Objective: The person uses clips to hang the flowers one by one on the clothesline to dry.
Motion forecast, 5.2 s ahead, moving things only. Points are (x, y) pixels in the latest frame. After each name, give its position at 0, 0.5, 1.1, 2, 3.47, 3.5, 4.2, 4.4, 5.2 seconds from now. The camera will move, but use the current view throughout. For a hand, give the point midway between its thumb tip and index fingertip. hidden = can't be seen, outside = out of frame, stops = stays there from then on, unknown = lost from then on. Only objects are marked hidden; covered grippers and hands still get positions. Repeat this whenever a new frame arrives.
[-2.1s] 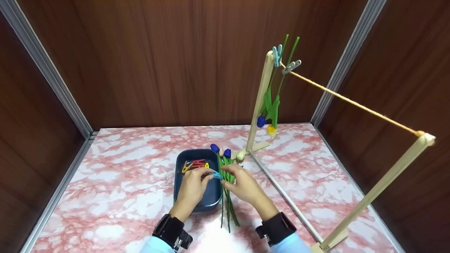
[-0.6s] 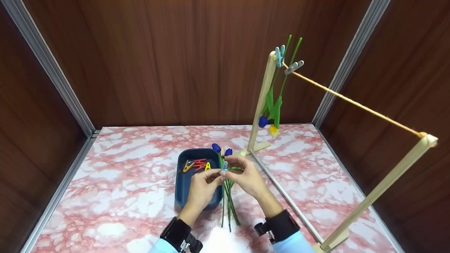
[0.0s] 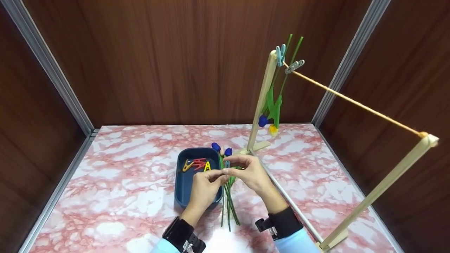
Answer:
light blue clothespin: (227, 166) (228, 165) (229, 167) (245, 167) (256, 165) (255, 165) (262, 150) (268, 142) (308, 81)
white tulip: (231, 182) (231, 182) (231, 182) (233, 175) (236, 155) (236, 155) (237, 146) (247, 140) (281, 110)
left hand: (232, 171) (233, 168) (235, 167) (237, 184) (238, 154) (238, 153) (242, 142) (251, 135) (286, 106)
right hand: (228, 163) (229, 159) (231, 158) (248, 155) (262, 156) (263, 156) (272, 140) (276, 131) (324, 66)

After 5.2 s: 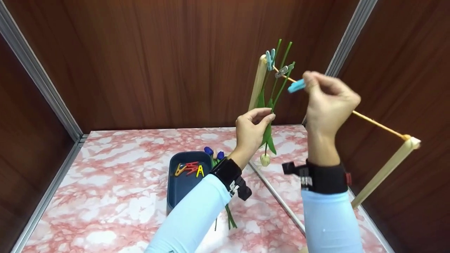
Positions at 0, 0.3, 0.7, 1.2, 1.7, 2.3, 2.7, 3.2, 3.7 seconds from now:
light blue clothespin: (297, 86) (307, 71) (305, 67) (298, 74) (293, 82) stops
white tulip: (272, 115) (277, 104) (282, 98) stops
left hand: (277, 110) (283, 100) (288, 94) (291, 94) (291, 94) (291, 94) stops
right hand: (312, 71) (321, 54) (319, 48) (307, 54) (300, 63) (302, 67) (299, 74) stops

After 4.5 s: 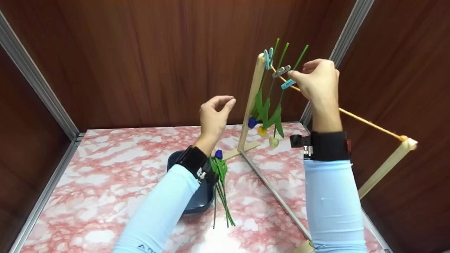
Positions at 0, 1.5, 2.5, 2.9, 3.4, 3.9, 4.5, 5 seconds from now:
yellow clothespin: hidden (198, 171) (198, 171) (199, 185) (197, 185) (195, 185) (195, 180) (203, 173)
left hand: (238, 97) (203, 167) (205, 182) (203, 184) (200, 184) (193, 184) (197, 178) (204, 170)
right hand: (300, 67) (223, 163) (229, 172) (230, 175) (230, 177) (233, 180) (234, 177) (224, 172)

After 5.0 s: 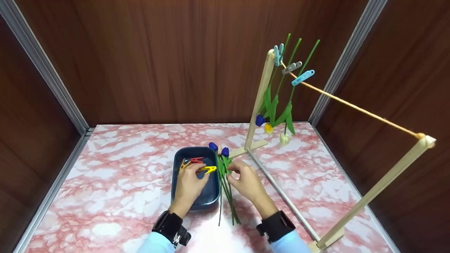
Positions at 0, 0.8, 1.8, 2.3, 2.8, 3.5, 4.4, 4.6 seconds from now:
yellow clothespin: (210, 169) (219, 170) (224, 165) (225, 163) (225, 161) (230, 161) (249, 165) (248, 164)
left hand: (210, 166) (219, 160) (228, 168) (232, 167) (232, 164) (225, 163) (237, 181) (239, 182)
right hand: (231, 170) (220, 168) (227, 164) (228, 158) (228, 157) (233, 151) (253, 156) (252, 156)

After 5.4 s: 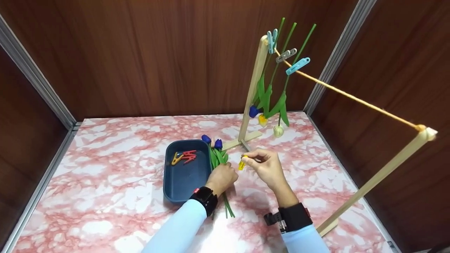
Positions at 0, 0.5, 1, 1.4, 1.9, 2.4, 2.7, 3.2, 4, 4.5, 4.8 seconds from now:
yellow clothespin: (242, 163) (250, 155) (254, 148) (258, 145) (264, 133) (281, 111) (298, 91) (325, 63) (318, 70) (310, 75) (307, 78)
blue tulip: (224, 169) (229, 157) (227, 135) (231, 126) (247, 122) (262, 114) (273, 105) (299, 94) stops
left hand: (233, 175) (238, 157) (233, 128) (236, 121) (249, 119) (265, 110) (276, 104) (303, 91) (307, 92) stops
right hand: (247, 155) (256, 147) (259, 140) (264, 138) (271, 124) (291, 102) (310, 79) (341, 49) (333, 52) (323, 60) (322, 64)

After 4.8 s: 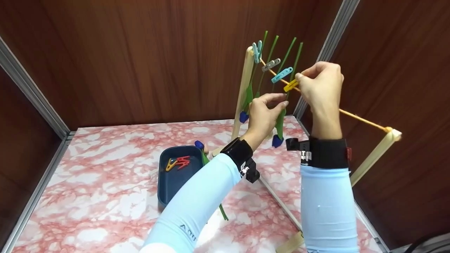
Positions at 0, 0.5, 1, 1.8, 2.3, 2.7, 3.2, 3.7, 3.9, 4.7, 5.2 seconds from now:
red clothespin: (183, 164) (183, 164) (183, 164) (183, 164) (183, 164) (183, 164) (183, 164) (183, 164) (184, 163) (187, 176) (193, 171)
left hand: (291, 96) (290, 94) (287, 95) (223, 116) (200, 134) (192, 150) (189, 164) (186, 166) (186, 162) (191, 174) (200, 167)
right hand: (303, 72) (302, 75) (299, 75) (306, 62) (270, 116) (242, 148) (225, 164) (235, 162) (234, 162) (235, 170) (220, 168)

